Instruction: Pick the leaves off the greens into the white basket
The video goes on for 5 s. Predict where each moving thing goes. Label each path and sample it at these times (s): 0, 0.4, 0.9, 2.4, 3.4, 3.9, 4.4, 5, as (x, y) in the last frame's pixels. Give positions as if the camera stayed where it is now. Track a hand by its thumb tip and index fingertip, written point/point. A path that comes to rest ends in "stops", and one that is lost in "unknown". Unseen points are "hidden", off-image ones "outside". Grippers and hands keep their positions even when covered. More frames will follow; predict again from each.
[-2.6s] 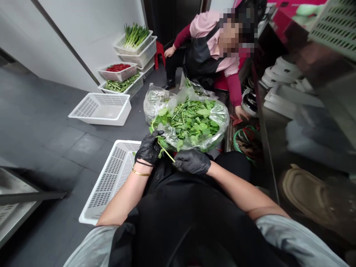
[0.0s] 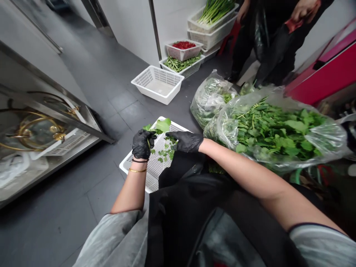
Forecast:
leafy green sprig: (158, 131) (168, 136) (183, 143) (188, 139) (181, 148) (152, 150) (264, 178) hidden
left hand: (151, 131)/(152, 133) (166, 137)/(166, 141) (185, 144)/(185, 141) (159, 135)/(161, 130) (180, 136)/(178, 136) (144, 116)/(156, 120) (274, 170)/(274, 167) (255, 146)/(251, 144)
right hand: (174, 147)/(169, 139) (170, 137)/(164, 125) (191, 141)/(188, 141) (186, 130)/(185, 136) (187, 146)/(187, 146) (178, 127)/(178, 121) (297, 120)/(294, 113) (304, 109)/(299, 111)

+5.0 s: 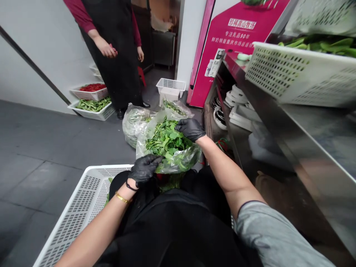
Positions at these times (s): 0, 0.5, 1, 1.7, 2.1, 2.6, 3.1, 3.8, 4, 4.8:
leafy green sprig: hidden hidden (164, 94) (136, 128) (120, 134) (125, 149) (115, 147) (110, 146) (109, 149) (96, 171)
right hand: (175, 128)/(176, 129) (180, 151)/(178, 149) (197, 128)/(194, 120) (145, 141)/(142, 141) (126, 144)/(125, 130) (119, 138)/(126, 134) (117, 157)/(113, 154) (110, 159)/(117, 154) (117, 156)/(125, 153) (111, 180)/(115, 187)

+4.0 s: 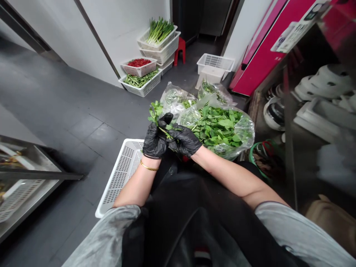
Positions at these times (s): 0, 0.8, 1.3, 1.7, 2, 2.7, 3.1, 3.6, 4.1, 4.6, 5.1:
leafy green sprig: (160, 124) (148, 141) (97, 154) (93, 155) (109, 152) (112, 157) hidden hidden hidden hidden hidden
leafy green sprig: hidden hidden hidden hidden hidden hidden (193, 129) (204, 119) (197, 125) (185, 126) (198, 124)
left hand: (155, 118)/(163, 120) (128, 119)/(131, 121) (63, 144)/(66, 146) (80, 148)/(83, 149) (111, 159)/(112, 162) (115, 158)/(117, 157) (191, 133)/(190, 131) (202, 130)/(194, 128) (199, 118)/(194, 119) (184, 110)/(186, 116) (186, 115)/(183, 123)
right hand: (168, 133)/(171, 131) (161, 152)/(160, 159) (127, 166)/(123, 170) (121, 165)/(125, 167) (118, 156)/(112, 151) (130, 142)/(136, 144) (203, 134)/(203, 134) (203, 126)/(203, 125) (193, 125)/(193, 125) (191, 128)/(188, 126) (186, 130)/(185, 134)

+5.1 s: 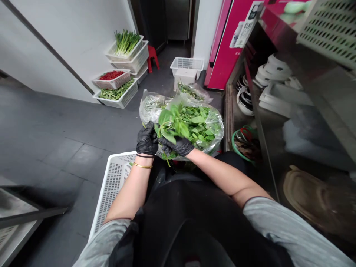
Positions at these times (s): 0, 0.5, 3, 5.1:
leafy green sprig: (169, 128) (168, 139) (135, 159) (143, 156)
left hand: (155, 122)/(155, 130) (161, 127)/(158, 130) (139, 151)/(139, 152) (147, 158)/(149, 155)
right hand: (157, 137)/(159, 140) (153, 140)/(162, 142) (131, 150)/(137, 148) (185, 123)/(185, 119)

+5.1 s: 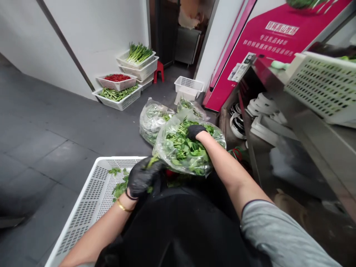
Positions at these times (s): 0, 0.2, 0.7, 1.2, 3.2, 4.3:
leafy green sprig: (152, 162) (179, 180) hidden hidden hidden hidden
leafy green sprig: hidden hidden (180, 140) (165, 124) (100, 170) (109, 169)
left hand: (158, 164)/(158, 161) (188, 195)/(191, 170) (176, 140)/(177, 136) (162, 143)/(165, 150) (109, 167)/(106, 174) (118, 180)/(113, 182)
right hand: (189, 136)/(190, 132) (191, 132)/(190, 127) (187, 139)/(182, 136) (199, 138)/(196, 131) (117, 174)/(121, 176) (114, 169)/(118, 168)

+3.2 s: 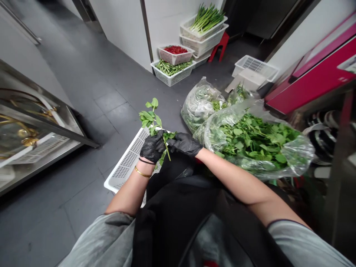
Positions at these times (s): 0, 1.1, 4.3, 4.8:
leafy green sprig: (157, 130) (166, 133) hidden (168, 142)
left hand: (164, 131)/(162, 135) (170, 144)/(166, 144) unknown
right hand: (168, 139)/(169, 143) (170, 134)/(171, 134) (165, 154)/(168, 158) (162, 139)/(168, 140)

